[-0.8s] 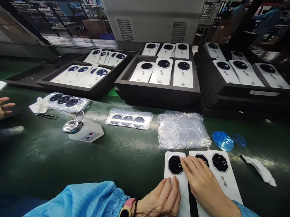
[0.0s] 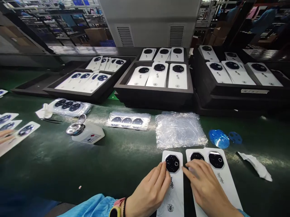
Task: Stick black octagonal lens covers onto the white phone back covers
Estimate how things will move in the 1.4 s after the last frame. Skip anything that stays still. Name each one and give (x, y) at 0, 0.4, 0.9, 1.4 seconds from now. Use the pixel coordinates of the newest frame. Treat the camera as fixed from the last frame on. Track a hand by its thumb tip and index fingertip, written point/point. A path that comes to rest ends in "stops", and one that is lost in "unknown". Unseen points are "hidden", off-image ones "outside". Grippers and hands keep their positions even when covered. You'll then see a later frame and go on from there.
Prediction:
white wiping cloth: (256, 165) (248, 163) (174, 153) (171, 168)
left hand: (163, 182)/(168, 171) (164, 182)/(170, 172) (169, 205)/(176, 191) (167, 205)/(174, 191)
right hand: (197, 172)/(182, 165) (250, 162)/(241, 157) (177, 159)/(167, 160) (174, 171)/(165, 170)

